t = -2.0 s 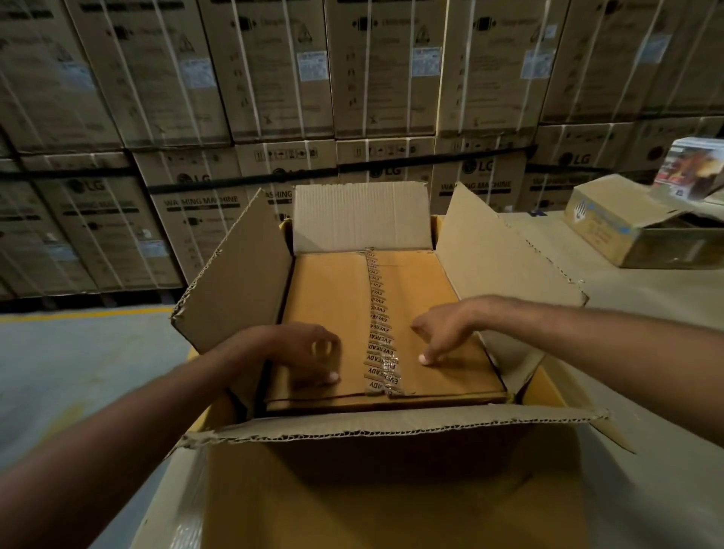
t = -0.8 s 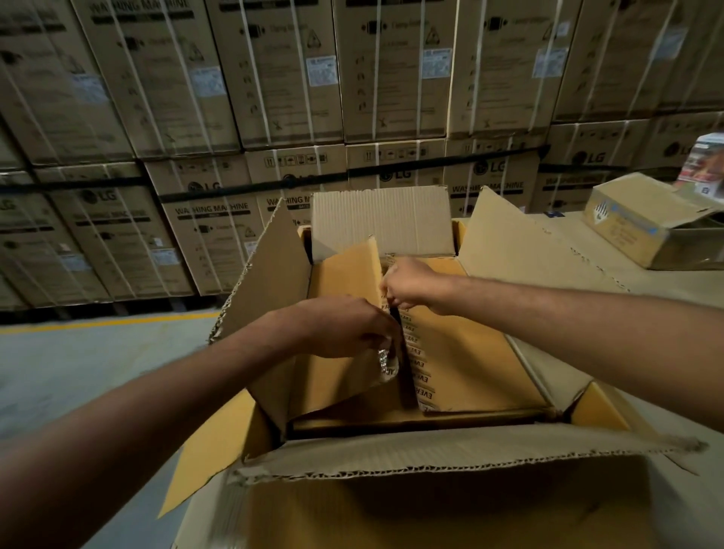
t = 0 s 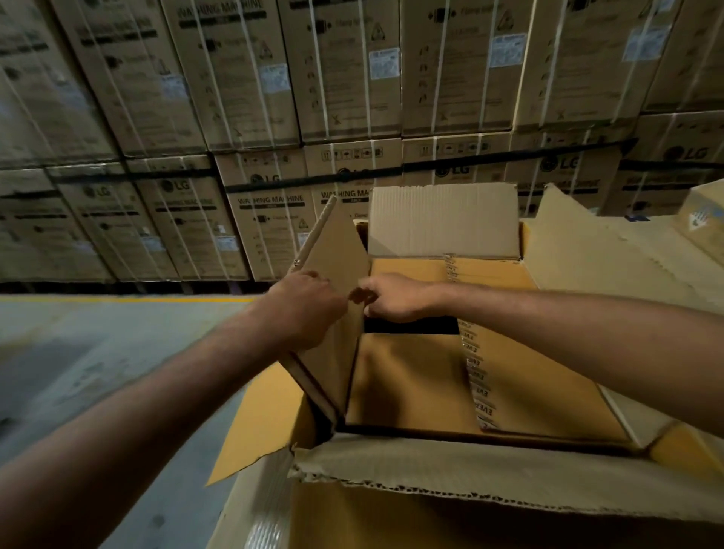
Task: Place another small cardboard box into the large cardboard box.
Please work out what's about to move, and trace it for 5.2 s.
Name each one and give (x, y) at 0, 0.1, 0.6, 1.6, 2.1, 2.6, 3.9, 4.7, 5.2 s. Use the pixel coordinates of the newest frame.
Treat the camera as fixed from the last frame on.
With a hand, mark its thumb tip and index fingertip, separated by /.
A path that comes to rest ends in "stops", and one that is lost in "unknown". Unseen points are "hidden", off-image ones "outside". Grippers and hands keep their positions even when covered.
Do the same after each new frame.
small brown cardboard box: (441, 345) (441, 350) (452, 339) (469, 341) (471, 338) (459, 349) (441, 337) (447, 336) (558, 367)
left hand: (336, 325)/(343, 315) (376, 345)/(378, 332) (504, 358)/(522, 326) (453, 308)/(446, 313) (456, 354)/(444, 367) (445, 405)/(428, 394) (399, 274)/(403, 235) (492, 295)/(488, 270) (670, 301)/(649, 266)
right hand: (378, 312)/(361, 305) (414, 325)/(410, 328) (495, 293)/(503, 305) (505, 298)/(513, 315) (539, 359)/(529, 374) (526, 393)/(525, 378) (490, 285)/(480, 239) (558, 297)/(555, 284) (691, 282)/(703, 261)

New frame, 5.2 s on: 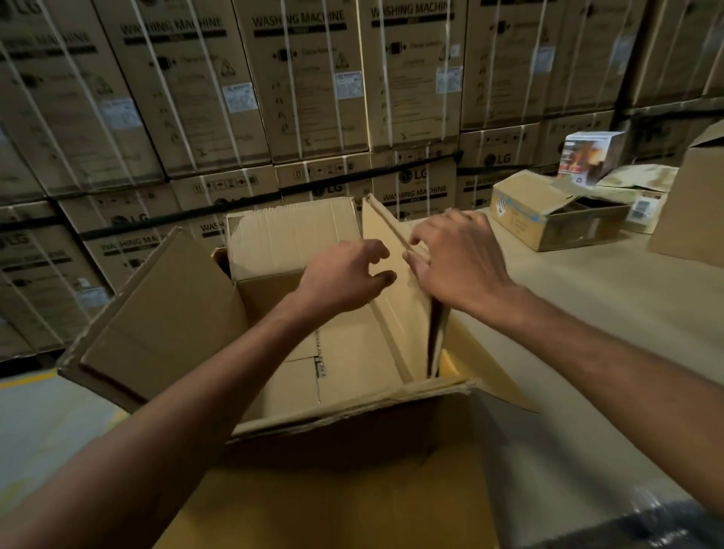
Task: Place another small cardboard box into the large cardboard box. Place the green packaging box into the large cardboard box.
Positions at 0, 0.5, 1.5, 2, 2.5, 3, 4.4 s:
small brown cardboard box: (300, 328) (476, 323) stops
green and white tape box: hidden outside outside outside outside (710, 283) (569, 341)
left hand: (403, 268)/(395, 246) (664, 308)/(633, 288) outside outside outside outside (634, 332)/(566, 327)
right hand: (412, 252)/(420, 237) (656, 303)/(654, 297) outside outside outside outside outside

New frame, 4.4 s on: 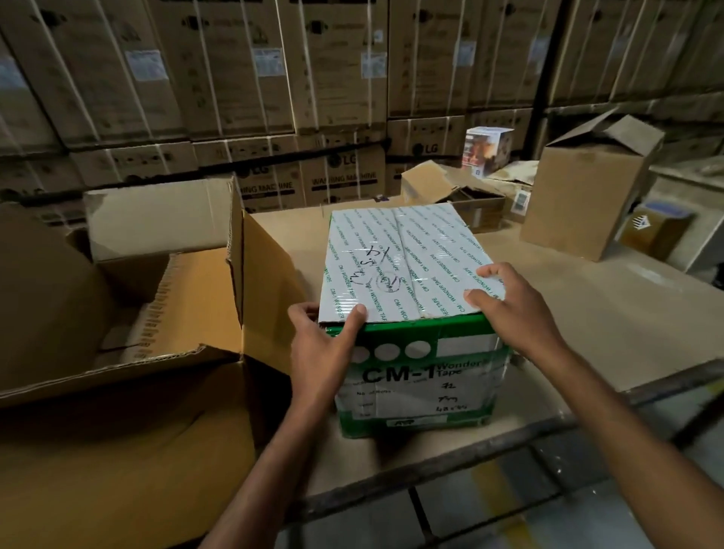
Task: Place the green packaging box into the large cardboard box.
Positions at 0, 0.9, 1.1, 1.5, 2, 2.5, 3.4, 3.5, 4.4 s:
small brown cardboard box: (141, 294) (141, 294) (141, 294) (77, 308) (59, 305) (79, 302) (116, 295) (118, 298) (40, 319)
green and white tape box: (413, 319) (442, 313) stops
left hand: (360, 306)/(321, 303) (234, 253)/(224, 233) (86, 238)/(86, 229) (61, 340)/(62, 346) (83, 355)/(90, 356) (168, 329)/(187, 307) (117, 360)/(131, 325) (102, 358)/(124, 319) outside
right hand: (468, 292)/(474, 275) (292, 269)/(289, 262) (160, 273)/(160, 263) (116, 329)/(101, 329) (119, 312)/(133, 314) (222, 279)/(223, 276) (216, 289)/(220, 284) (208, 299)/(210, 296) outside

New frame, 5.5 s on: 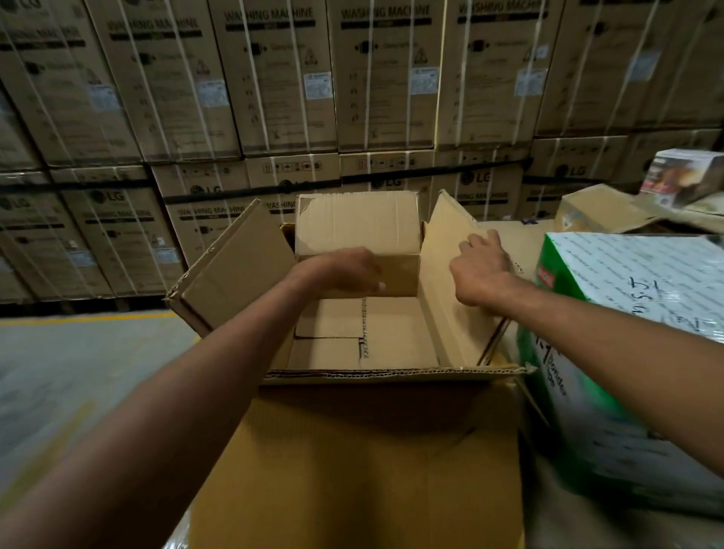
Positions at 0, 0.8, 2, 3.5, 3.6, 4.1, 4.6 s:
small brown cardboard box: (356, 297) (362, 290) (369, 299) (332, 296) (332, 293) (327, 295) (351, 293)
left hand: (382, 285)/(382, 278) (454, 331)/(458, 310) (353, 353)/(354, 344) (217, 296)/(224, 270) (212, 304)/(214, 277) (229, 301)/(231, 265) (376, 314)/(383, 300)
right hand: (463, 283)/(464, 272) (511, 282)/(497, 258) (363, 319)/(355, 319) (259, 364)/(267, 380) (263, 365)/(272, 379) (325, 370)/(333, 380) (479, 293)/(480, 290)

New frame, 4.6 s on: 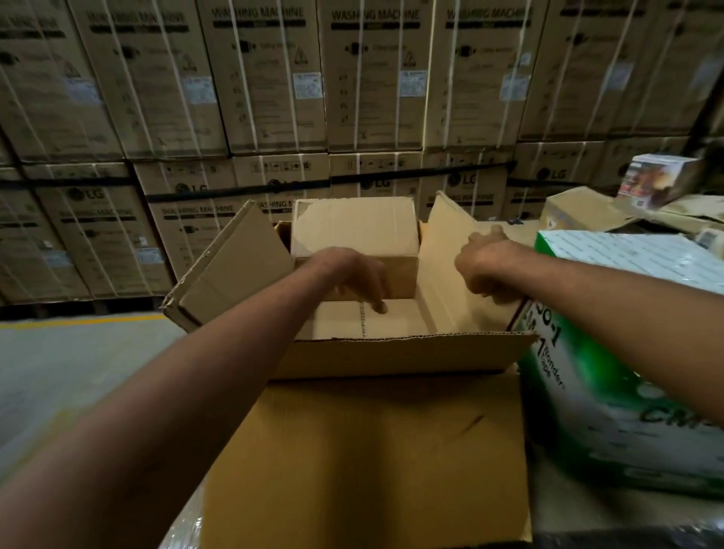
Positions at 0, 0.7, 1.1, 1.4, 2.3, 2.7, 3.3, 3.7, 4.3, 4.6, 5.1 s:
small brown cardboard box: (356, 289) (358, 286) (377, 283) (389, 288) (365, 288) (332, 292) (347, 292) (346, 291) (322, 292) (326, 297) (343, 298)
left hand: (383, 308)/(387, 295) (442, 320)/(447, 292) (449, 325)/(459, 293) (417, 336)/(418, 304) (300, 290)/(317, 279) (222, 288)/(237, 279) (245, 285)/(271, 270) (227, 267)/(215, 250) (212, 263)/(205, 258) (224, 258)/(211, 247) (354, 298)/(362, 294)
right hand: (482, 287)/(482, 284) (479, 263)/(476, 225) (496, 270)/(488, 236) (486, 270)/(482, 250) (322, 281)/(304, 280) (274, 298)/(242, 266) (321, 285)/(287, 265) (280, 303)/(250, 277) (267, 330)/(243, 293) (327, 357)/(333, 335) (403, 291)/(406, 284)

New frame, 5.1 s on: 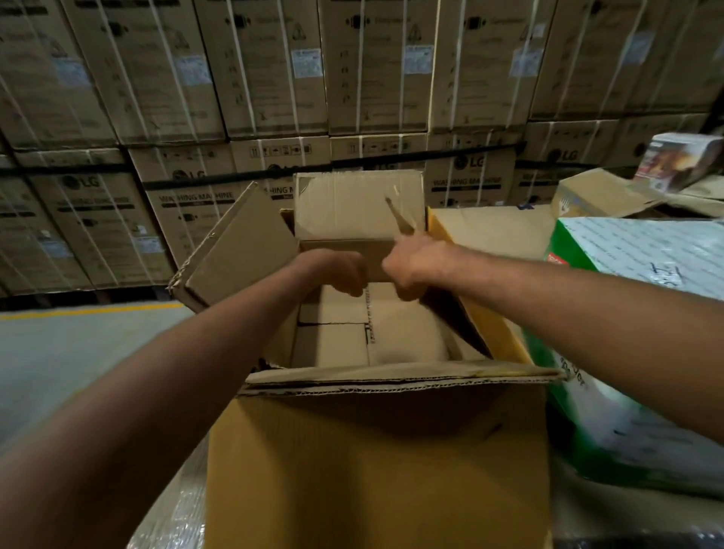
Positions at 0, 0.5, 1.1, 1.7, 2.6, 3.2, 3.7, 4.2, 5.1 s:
small brown cardboard box: (351, 294) (352, 290) (346, 290) (347, 290) (353, 290) (351, 291) (351, 290) (333, 285) (333, 285)
green and white tape box: (639, 351) (639, 351) (639, 351) (639, 351) (639, 351) (639, 351) (639, 351) (639, 351) outside
left hand: (362, 294)/(370, 289) (501, 336)/(496, 300) (421, 326)/(422, 285) (409, 324)/(411, 298) (481, 315)/(480, 274) (377, 306)/(375, 270) (411, 266)/(404, 238) (626, 249)/(608, 221) outside/(695, 210)
right hand: (415, 287)/(419, 279) (497, 261)/(494, 244) (497, 236)/(492, 228) (468, 259)/(471, 231) (512, 256)/(517, 237) (456, 292)/(444, 280) (451, 260)/(453, 249) (662, 206)/(660, 209) outside

